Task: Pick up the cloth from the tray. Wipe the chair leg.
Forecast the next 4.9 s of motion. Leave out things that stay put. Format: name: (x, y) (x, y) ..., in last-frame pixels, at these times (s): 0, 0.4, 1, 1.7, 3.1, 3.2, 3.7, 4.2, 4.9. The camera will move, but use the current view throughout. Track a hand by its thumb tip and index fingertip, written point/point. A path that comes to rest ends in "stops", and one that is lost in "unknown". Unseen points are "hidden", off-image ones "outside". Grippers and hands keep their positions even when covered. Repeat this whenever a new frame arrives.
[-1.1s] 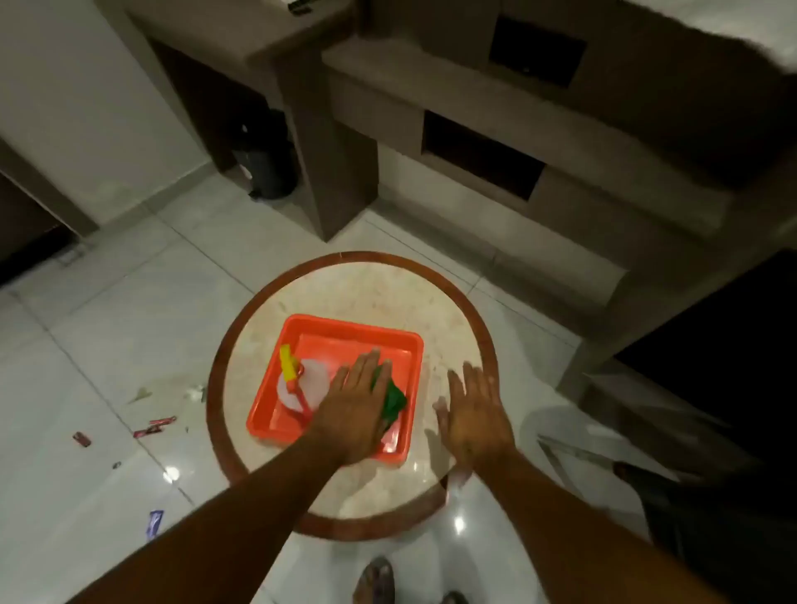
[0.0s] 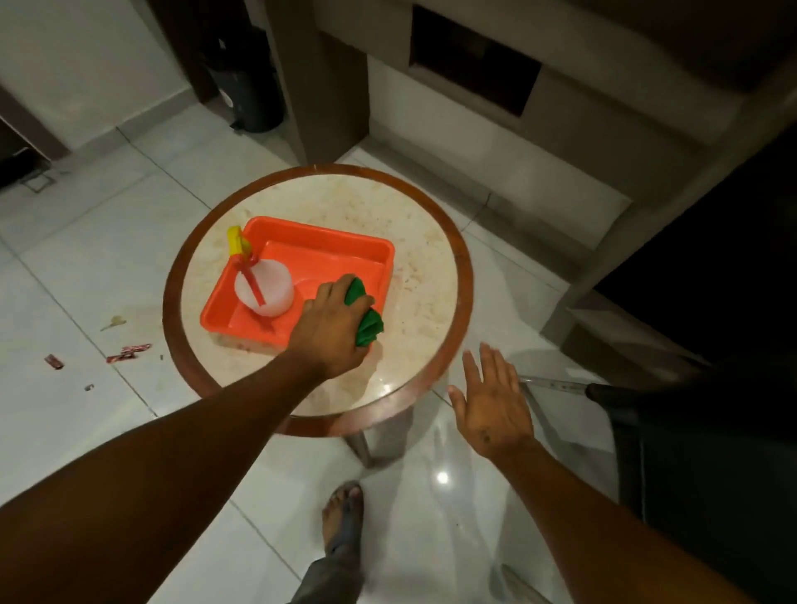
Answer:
green cloth: (365, 316) (533, 522) outside outside outside outside outside outside outside
left hand: (367, 349)/(370, 302) (544, 577)/(538, 494) outside/(529, 601) outside outside outside outside/(567, 602) outside outside/(571, 601)
right hand: (448, 385)/(469, 349) (610, 584)/(619, 526) (627, 599)/(647, 549) stops

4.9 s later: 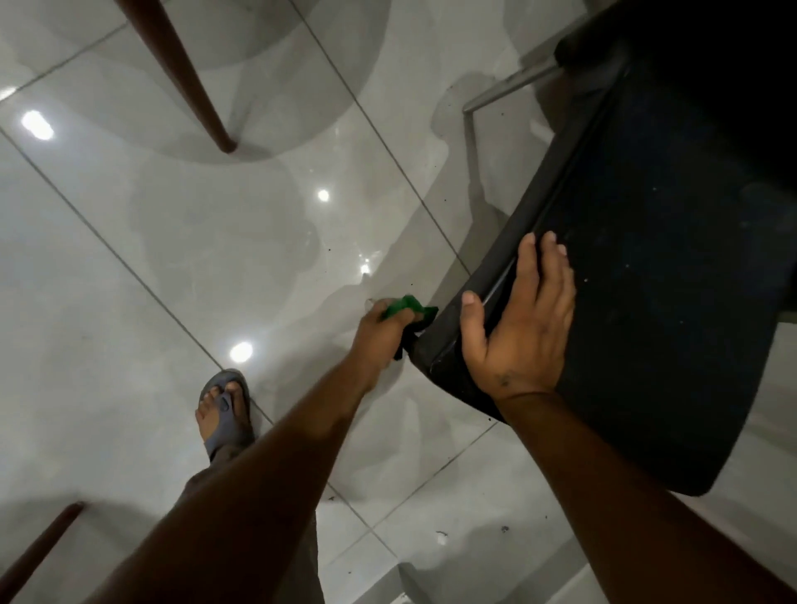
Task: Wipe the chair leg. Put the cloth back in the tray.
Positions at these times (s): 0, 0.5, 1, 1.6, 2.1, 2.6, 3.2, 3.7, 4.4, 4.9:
green cloth: (408, 316) (376, 272) (451, 88) (515, 65) (512, 61) (543, 48) (550, 55) (545, 63) (517, 68) outside
left hand: (416, 314)/(414, 310) (390, 252)/(385, 256) (464, 55)/(458, 79) (506, 38)/(506, 67) (522, 48)/(522, 54) (547, 33)/(535, 40) (543, 39)/(537, 41) (550, 42)/(530, 44) (531, 61)/(521, 61) outside
right hand: (475, 289)/(537, 238) (461, 290)/(523, 243) (554, 148)/(558, 83) (554, 140)/(548, 83) (554, 141)/(542, 97) (555, 142)/(545, 93) (554, 140)/(546, 85) (553, 143)/(546, 87) (554, 156)/(548, 100) outside

